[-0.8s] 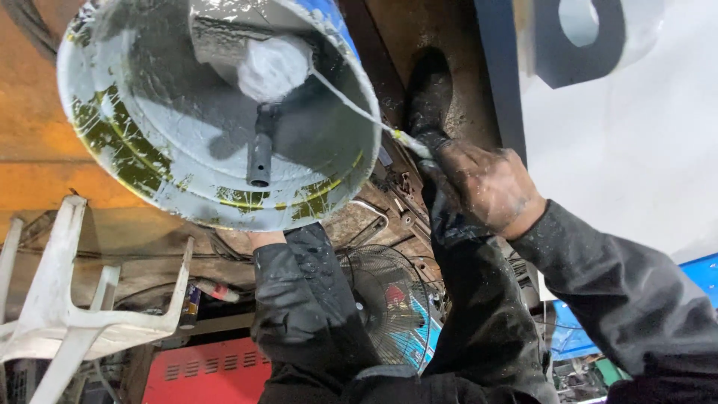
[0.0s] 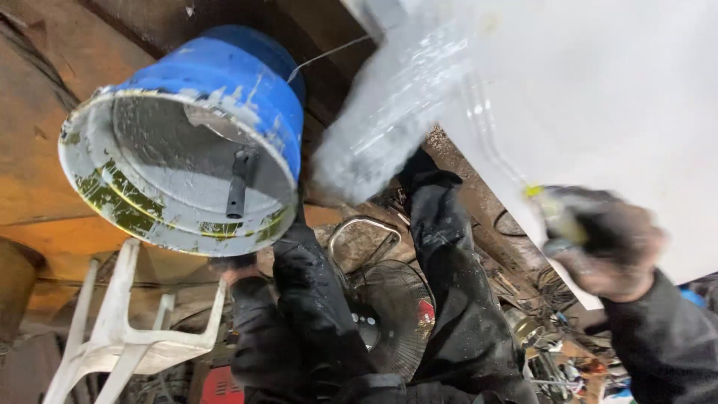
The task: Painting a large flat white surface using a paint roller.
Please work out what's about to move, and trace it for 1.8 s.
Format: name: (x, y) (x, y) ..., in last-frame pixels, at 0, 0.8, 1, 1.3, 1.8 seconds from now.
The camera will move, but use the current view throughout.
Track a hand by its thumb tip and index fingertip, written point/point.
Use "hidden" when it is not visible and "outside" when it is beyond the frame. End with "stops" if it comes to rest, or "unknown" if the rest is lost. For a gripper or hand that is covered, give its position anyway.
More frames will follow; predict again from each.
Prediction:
paint roller with yellow handle: (466, 95) (506, 194) (502, 195) (505, 208) (509, 215)
blue paint bucket: (191, 140) (225, 188) (221, 191) (219, 195) (216, 196)
left hand: (215, 248)/(223, 231) (244, 284)/(248, 261) (245, 286)/(249, 264) (243, 289)/(249, 267) (246, 288)/(245, 272)
right hand: (549, 243)/(578, 192) (532, 244)/(530, 231) (521, 238)/(526, 224) (525, 247)/(531, 235) (533, 274)/(544, 265)

